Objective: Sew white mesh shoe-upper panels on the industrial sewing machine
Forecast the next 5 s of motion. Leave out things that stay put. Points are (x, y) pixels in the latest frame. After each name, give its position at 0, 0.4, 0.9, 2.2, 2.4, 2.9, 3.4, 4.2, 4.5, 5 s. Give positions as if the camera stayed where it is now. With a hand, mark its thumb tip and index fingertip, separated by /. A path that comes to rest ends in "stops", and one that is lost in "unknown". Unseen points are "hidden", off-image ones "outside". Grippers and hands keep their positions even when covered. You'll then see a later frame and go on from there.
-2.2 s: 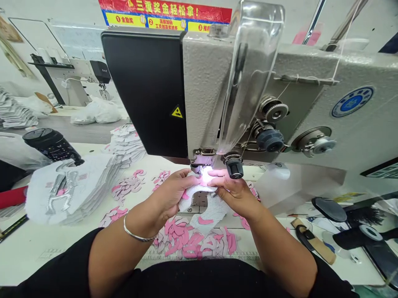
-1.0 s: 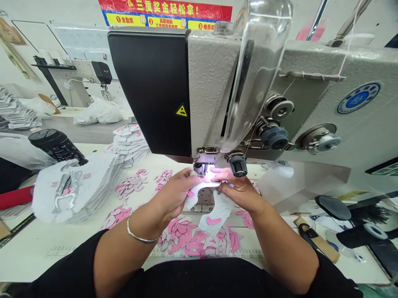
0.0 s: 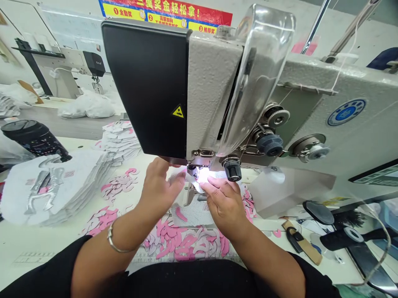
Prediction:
white mesh shoe-upper panel: (196, 192) (199, 195) (201, 196) (196, 200) (195, 200) (198, 191) stops
small curved pink trim piece: hidden hidden hidden hidden hidden hidden hidden hidden (142, 195) (139, 184)
left hand: (187, 177)/(186, 169) (191, 191)/(199, 182) (191, 192)/(201, 183) (188, 185)/(191, 180) (182, 188)/(187, 177) (190, 182)/(187, 176) (145, 171)/(146, 167) (142, 202)/(140, 200) (142, 196)/(142, 193) (141, 185)/(138, 187)
right hand: (211, 192)/(201, 183) (211, 192)/(200, 184) (218, 190)/(199, 184) (207, 190)/(202, 180) (207, 189)/(202, 178) (204, 205)/(201, 194) (209, 198)/(203, 190) stops

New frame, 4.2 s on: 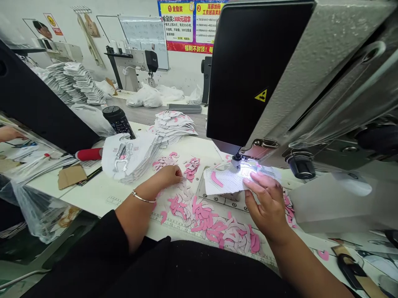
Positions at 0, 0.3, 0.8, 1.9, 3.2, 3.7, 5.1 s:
small curved pink trim piece: hidden (183, 174) (183, 164) (236, 177) (236, 172) (240, 173) (241, 170)
left hand: (182, 180)/(180, 178) (183, 175)/(182, 172) (185, 165)/(182, 167) (239, 171)/(231, 173) (242, 174)/(235, 175) (244, 174)/(237, 169) unknown
right hand: (249, 190)/(245, 181) (249, 190)/(245, 181) (251, 190)/(245, 181) (247, 187)/(243, 177) (250, 187)/(241, 182) (252, 182)/(244, 180) (255, 178)/(246, 175)

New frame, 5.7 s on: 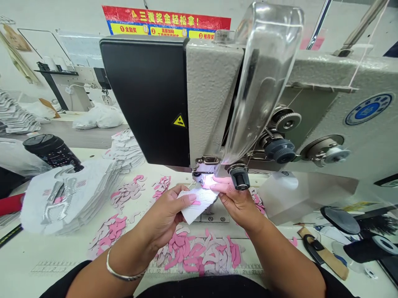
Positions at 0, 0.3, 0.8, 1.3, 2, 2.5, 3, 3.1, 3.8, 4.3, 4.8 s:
white mesh shoe-upper panel: (203, 195) (203, 193) (203, 188) (201, 186) (206, 187) (204, 188) (203, 187) (202, 186) (200, 187) (206, 213) (209, 206)
small curved pink trim piece: (207, 182) (208, 182) hidden hidden hidden hidden hidden hidden hidden (207, 208) (191, 194)
left hand: (198, 195)/(190, 194) (195, 192)/(190, 190) (190, 189)/(187, 190) (190, 188)/(182, 191) (192, 182)/(185, 189) (195, 181)/(190, 187) (194, 179)/(188, 188) (194, 180)/(187, 189) (189, 190)/(184, 196) (166, 181)/(178, 184) (177, 214)/(181, 196)
right hand: (221, 192)/(211, 191) (220, 193)/(211, 192) (218, 197)/(207, 187) (219, 204)/(206, 187) (210, 206)/(204, 188) (205, 207)/(203, 187) (208, 203)/(203, 188) (209, 203)/(203, 188) (221, 201)/(205, 193) (227, 203)/(221, 212) (233, 205)/(228, 213)

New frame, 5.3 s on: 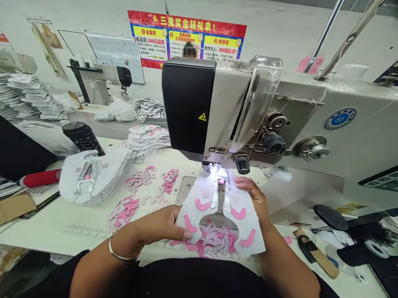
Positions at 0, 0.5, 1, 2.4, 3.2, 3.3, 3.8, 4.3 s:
white mesh shoe-upper panel: (220, 207) (220, 200) (220, 200) (206, 196) stops
left hand: (192, 238)/(204, 229) (133, 198)/(133, 198) (137, 200)/(134, 204) (209, 177)/(204, 180) (209, 182)/(205, 183) (209, 182)/(205, 183) (211, 177)/(205, 172) (212, 177)/(209, 179)
right hand: (238, 192)/(238, 189) (236, 185)/(237, 180) (231, 190)/(233, 182) (218, 189)/(212, 184) (219, 192)/(211, 187) (219, 192)/(212, 188) (218, 188)/(212, 185) (220, 187)/(212, 183)

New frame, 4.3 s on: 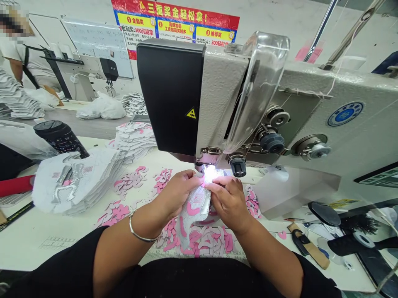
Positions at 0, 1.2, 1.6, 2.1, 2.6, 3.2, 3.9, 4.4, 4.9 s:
white mesh shoe-upper panel: (200, 201) (202, 203) (201, 201) (201, 198) (198, 194) (199, 195) (201, 193) (199, 192) (200, 190)
small curved pink trim piece: (192, 211) (195, 208) (193, 205) (194, 202) (187, 197) hidden hidden hidden hidden
left hand: (206, 178)/(202, 181) (207, 179)/(206, 177) (204, 177)/(200, 180) (204, 180)/(199, 183) (200, 178)/(194, 181) (196, 189)/(201, 180) (190, 180)/(198, 179) (189, 176)/(196, 175) (189, 186)/(194, 178)
right hand: (214, 189)/(206, 185) (217, 186)/(207, 182) (215, 186)/(206, 179) (216, 183)/(207, 177) (211, 186)/(206, 176) (207, 189)/(205, 176) (212, 187)/(205, 177) (209, 191)/(206, 177) (210, 192)/(206, 180)

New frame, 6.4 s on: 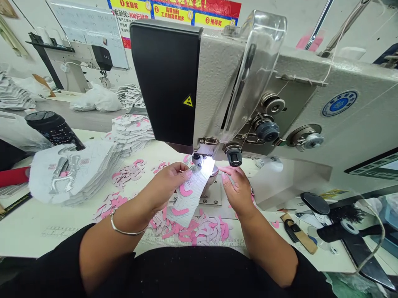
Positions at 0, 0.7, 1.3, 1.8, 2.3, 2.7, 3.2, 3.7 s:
small pile of pink trim pieces: (251, 197) (251, 197) (251, 197) (239, 204) (238, 195) (233, 188) (229, 190) (230, 190)
left hand: (192, 170)/(189, 174) (158, 187)/(160, 183) (151, 178)/(153, 177) (157, 176)/(155, 177) (161, 176)/(159, 176) (163, 177)/(162, 178) stops
right hand: (224, 175)/(219, 169) (220, 178)/(218, 176) (229, 181)/(225, 179) (234, 188)/(232, 186) (223, 203)/(228, 187) (225, 180)/(228, 174) (230, 176)/(232, 172) (234, 178)/(236, 176)

